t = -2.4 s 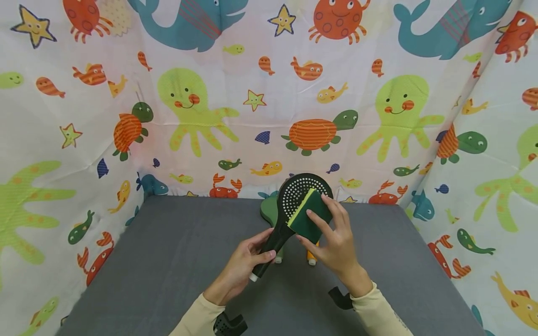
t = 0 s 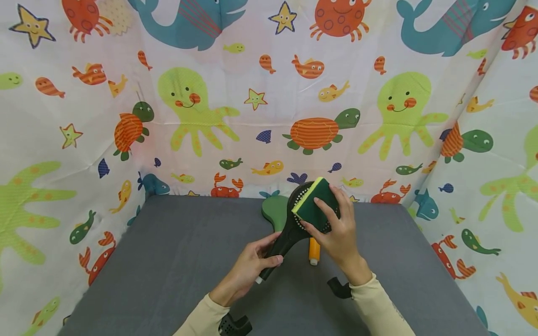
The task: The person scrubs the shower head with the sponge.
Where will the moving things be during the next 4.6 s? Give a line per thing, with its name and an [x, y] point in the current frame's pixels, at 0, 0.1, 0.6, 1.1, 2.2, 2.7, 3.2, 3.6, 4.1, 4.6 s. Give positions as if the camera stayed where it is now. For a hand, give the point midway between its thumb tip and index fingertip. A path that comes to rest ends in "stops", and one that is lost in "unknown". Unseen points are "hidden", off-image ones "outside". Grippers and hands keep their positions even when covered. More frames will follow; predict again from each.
black shower head: [295, 227] [296, 228] [298, 229] [297, 225] [287, 212] [283, 211] [283, 209] [283, 209] [280, 208] [278, 209]
green and yellow sponge: [316, 204] [318, 203] [308, 208] [305, 213] [304, 214] [294, 226] [287, 237] [290, 237] [288, 235] [284, 240]
left hand: [285, 243] [285, 243] [287, 244] [286, 241] [278, 230] [276, 230] [274, 230] stops
right hand: [311, 211] [312, 209] [303, 215] [301, 221] [301, 223] [291, 236] [285, 249] [287, 247] [285, 246] [282, 250]

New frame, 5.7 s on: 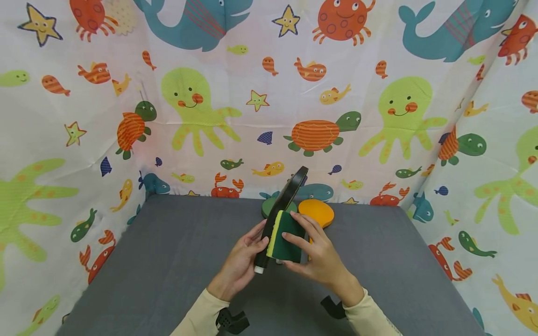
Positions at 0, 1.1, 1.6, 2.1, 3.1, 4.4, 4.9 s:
black shower head: [278, 209] [278, 211] [273, 211] [267, 209] [245, 212] [243, 221] [243, 221]
green and yellow sponge: [286, 237] [285, 240] [279, 250] [276, 258] [305, 246] [325, 241] [329, 240]
left hand: [271, 227] [269, 228] [267, 226] [262, 223] [243, 224] [243, 227] [245, 229]
right hand: [284, 248] [282, 251] [277, 261] [274, 270] [301, 254] [320, 248] [324, 246]

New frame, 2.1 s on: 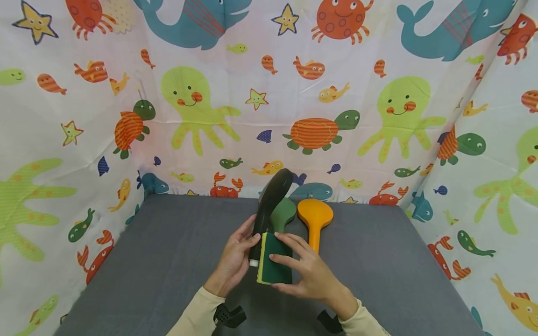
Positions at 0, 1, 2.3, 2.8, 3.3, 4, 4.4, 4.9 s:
black shower head: [266, 208] [244, 212] [242, 220] stops
green and yellow sponge: [275, 259] [304, 246] [324, 241] [328, 240] [339, 240] [345, 247] [346, 251] [355, 252]
left hand: [261, 223] [242, 224] [242, 226] [244, 228] [243, 224] [237, 223] [240, 219] [245, 215]
right hand: [272, 270] [300, 254] [319, 248] [323, 245] [336, 242] [342, 243] [343, 246] [340, 235]

